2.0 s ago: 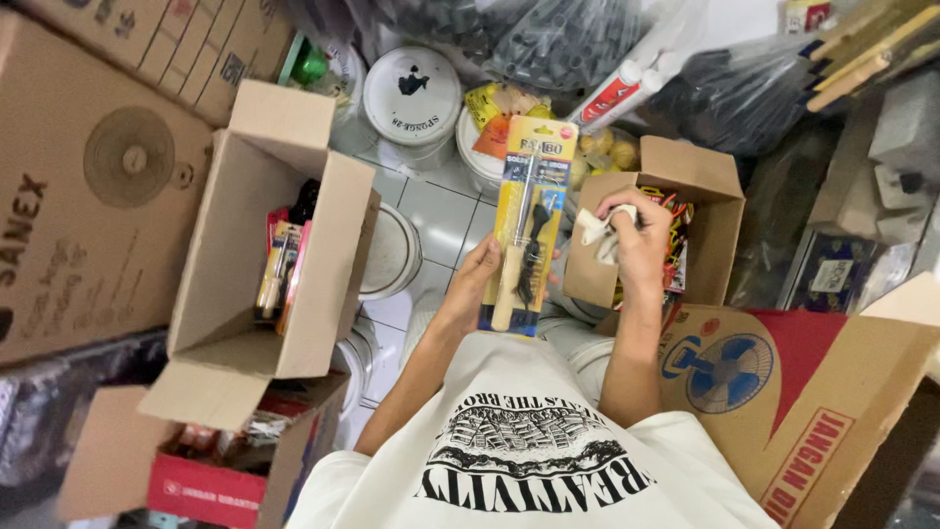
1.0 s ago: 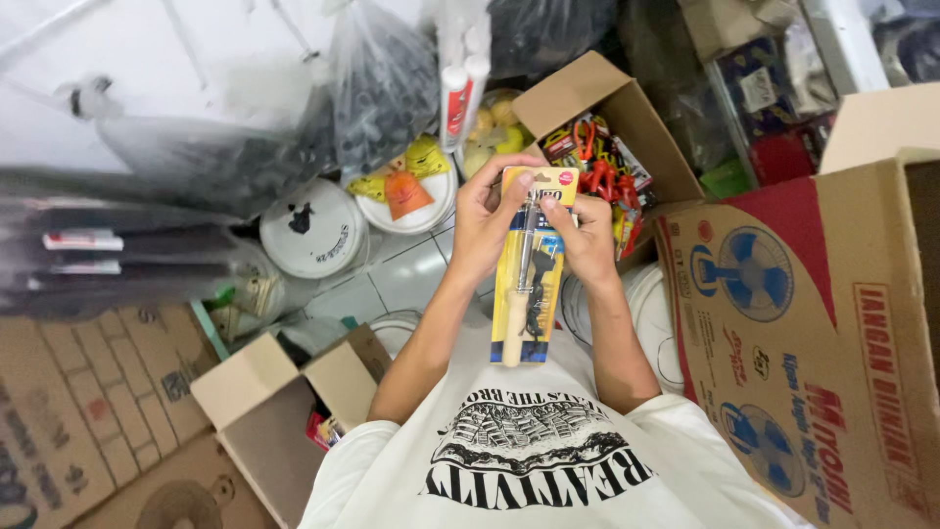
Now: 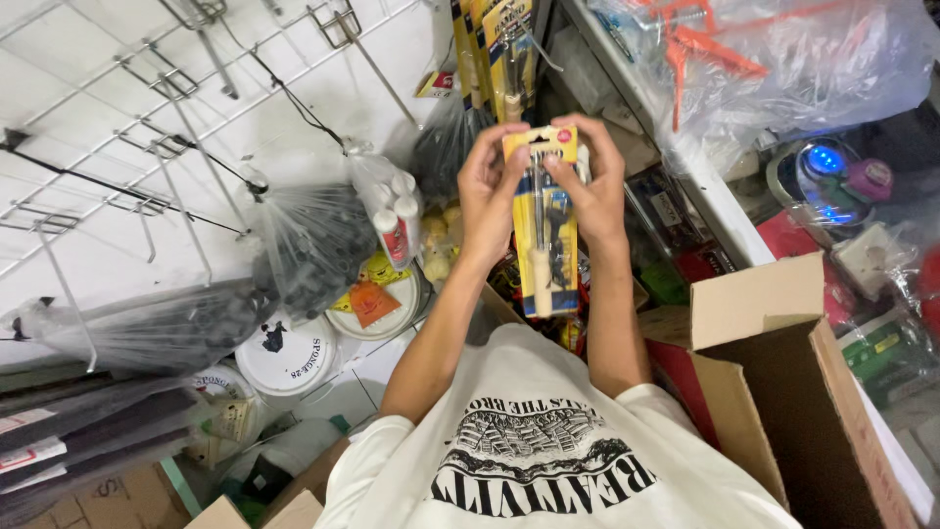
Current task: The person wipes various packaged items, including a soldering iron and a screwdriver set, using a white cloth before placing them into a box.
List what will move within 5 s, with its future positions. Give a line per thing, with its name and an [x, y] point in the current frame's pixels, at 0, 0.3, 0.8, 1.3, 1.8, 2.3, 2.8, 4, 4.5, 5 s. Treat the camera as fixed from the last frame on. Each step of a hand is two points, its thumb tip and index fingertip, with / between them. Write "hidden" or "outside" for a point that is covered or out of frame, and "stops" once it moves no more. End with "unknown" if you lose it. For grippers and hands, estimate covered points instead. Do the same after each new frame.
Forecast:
yellow soldering iron blister pack: [545, 220] [584, 150] [583, 48] [577, 13] outside outside outside hidden hidden hidden
white cloth: [583, 162] [624, 88] outside outside outside [540, 8] [554, 23] [313, 327] [226, 475] [147, 513]
left hand: [525, 148]/[524, 129] [568, 73]/[566, 52] outside outside outside outside outside [293, 339]/[280, 328] [197, 475]/[174, 474] outside
right hand: [544, 160]/[558, 124] [588, 77]/[601, 47] outside outside outside [518, 12]/outside [528, 28]/outside [320, 341]/[303, 308] [223, 456]/[211, 452] [159, 512]/[158, 496]

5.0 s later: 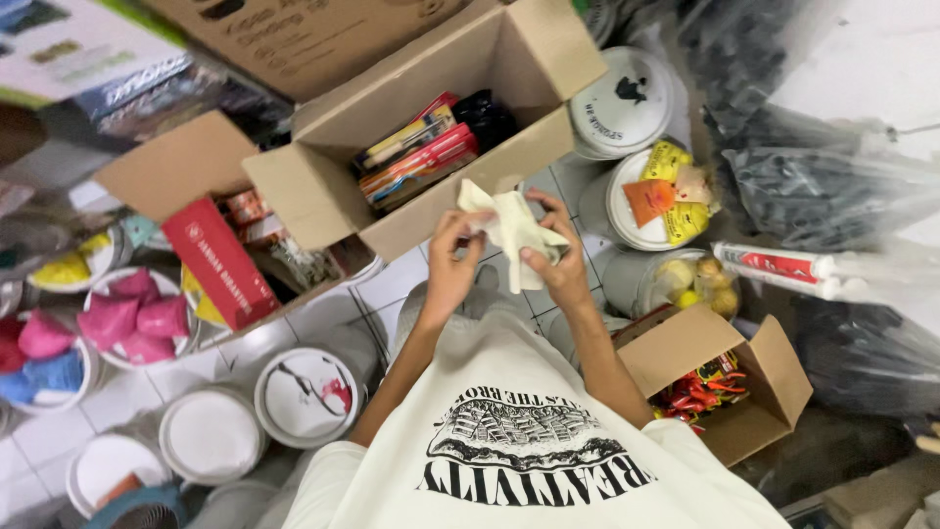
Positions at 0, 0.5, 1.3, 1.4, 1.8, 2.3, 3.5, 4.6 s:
yellow soldering iron blister pack: [407, 140] [407, 140] [407, 140] [407, 140] [382, 130] [390, 98] [431, 311] [439, 286]
white cloth: [513, 231] [460, 134] [426, 39] [428, 43] [427, 43] [423, 48] [483, 305] [466, 320]
left hand: [482, 235]/[492, 211] [384, 159]/[398, 152] [405, 111]/[396, 80] [406, 117]/[400, 87] [388, 120]/[396, 99] [393, 92]/[387, 66] [451, 286]/[463, 264] [452, 252]/[464, 231]
right hand: [524, 253]/[534, 242] [454, 114]/[475, 113] [420, 51]/[432, 27] [421, 55]/[433, 31] [418, 53]/[433, 33] [413, 43]/[432, 44] [480, 291]/[503, 293] [458, 307]/[482, 306]

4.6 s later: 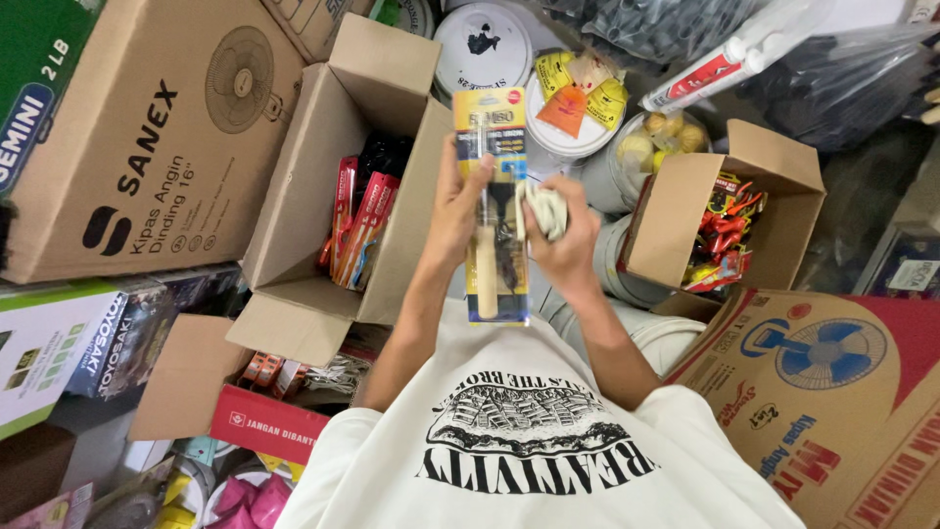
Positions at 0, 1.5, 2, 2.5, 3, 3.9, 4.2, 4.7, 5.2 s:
yellow soldering iron blister pack: [495, 206] [417, 148] [504, 169] [505, 186] [526, 218] [514, 219] [495, 196] [498, 199] [504, 193]
white cloth: [542, 210] [533, 239] [549, 245] [531, 272] [570, 188] [528, 237] [504, 276] [517, 271] [527, 227]
left hand: [488, 159]/[482, 136] [399, 155]/[454, 133] [467, 164]/[539, 181] [469, 176]/[527, 185] [497, 207]/[541, 225] [481, 203]/[517, 189] [471, 180]/[515, 192] [476, 172]/[518, 192] [487, 180]/[513, 164]
right hand: [526, 206]/[546, 186] [514, 236]/[537, 217] [529, 236]/[557, 215] [513, 267]/[532, 254] [548, 180]/[576, 172] [509, 229]/[531, 217] [492, 281]/[508, 263] [502, 275]/[515, 253] [504, 230]/[517, 213]

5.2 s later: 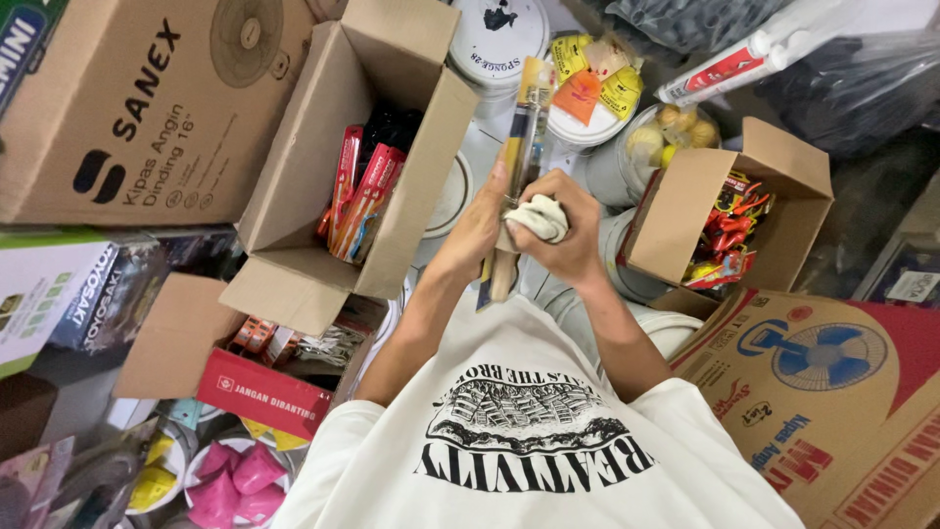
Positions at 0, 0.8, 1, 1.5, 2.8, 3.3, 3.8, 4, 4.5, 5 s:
yellow soldering iron blister pack: [515, 182] [532, 220] [532, 229] [541, 243] [479, 159] [454, 154] [454, 155] [486, 151] [494, 140] [483, 144]
white cloth: [536, 219] [589, 171] [609, 154] [616, 173] [513, 270] [509, 285] [580, 223] [567, 226] [538, 241] [527, 267]
left hand: [497, 167]/[524, 150] [561, 249]/[554, 183] [545, 264]/[550, 182] [540, 285]/[569, 196] [456, 138]/[496, 148] [429, 123]/[457, 119] [452, 142]/[476, 120] [468, 147]/[499, 130] [477, 155]/[489, 130] [452, 155]/[507, 153]
right hand: [513, 221]/[527, 204] [571, 150]/[595, 145] [587, 142]/[611, 134] [594, 165]/[615, 147] [498, 269]/[508, 243] [500, 281]/[510, 264] [560, 224]/[571, 208] [548, 230]/[549, 205] [518, 242]/[531, 217] [514, 263]/[527, 246]

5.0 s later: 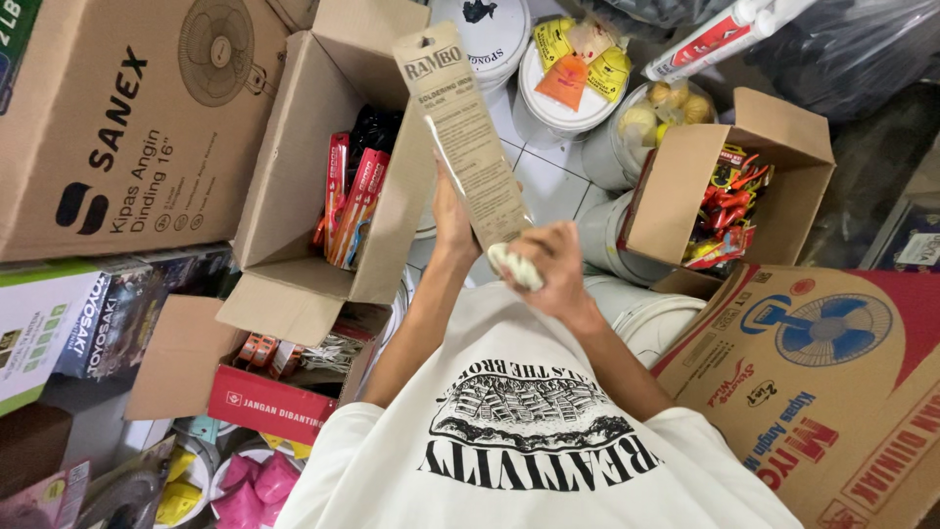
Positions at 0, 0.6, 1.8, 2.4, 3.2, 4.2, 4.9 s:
yellow soldering iron blister pack: [466, 143] [492, 155] [529, 190] [545, 210] [621, 194] [775, 165] [919, 199]
white cloth: [515, 264] [534, 220] [517, 239] [607, 132] [757, 129] [812, 201] outside
left hand: [434, 156]/[490, 151] [457, 166]/[500, 158] [491, 184]/[512, 160] [523, 196]/[546, 174] [591, 182]/[606, 163] [739, 208]/[755, 99] outside
right hand: [502, 261]/[515, 244] [514, 213]/[526, 199] [517, 237]/[508, 221] [581, 140]/[599, 121] [752, 115]/[768, 106] [807, 172]/[808, 165] outside

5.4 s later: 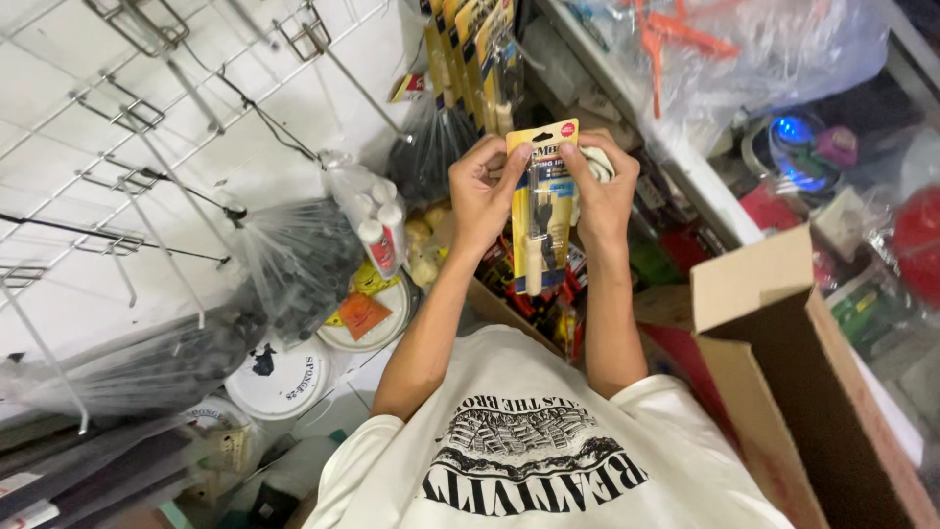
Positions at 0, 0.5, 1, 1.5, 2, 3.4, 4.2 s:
yellow soldering iron blister pack: [542, 207] [575, 93] [551, 43] [552, 37] [543, 41] hidden hidden
white cloth: [595, 163] [621, 44] [586, 20] [592, 22] [570, 96] outside outside
left hand: [527, 148]/[531, 152] [557, 27]/[561, 26] [529, 10]/[523, 12] [539, 3]/outside [511, 53]/[500, 28] outside outside
right hand: [563, 149]/[563, 144] [589, 27]/[590, 31] [559, 3]/[565, 2] [567, 2]/outside [557, 81]/[573, 68] outside outside

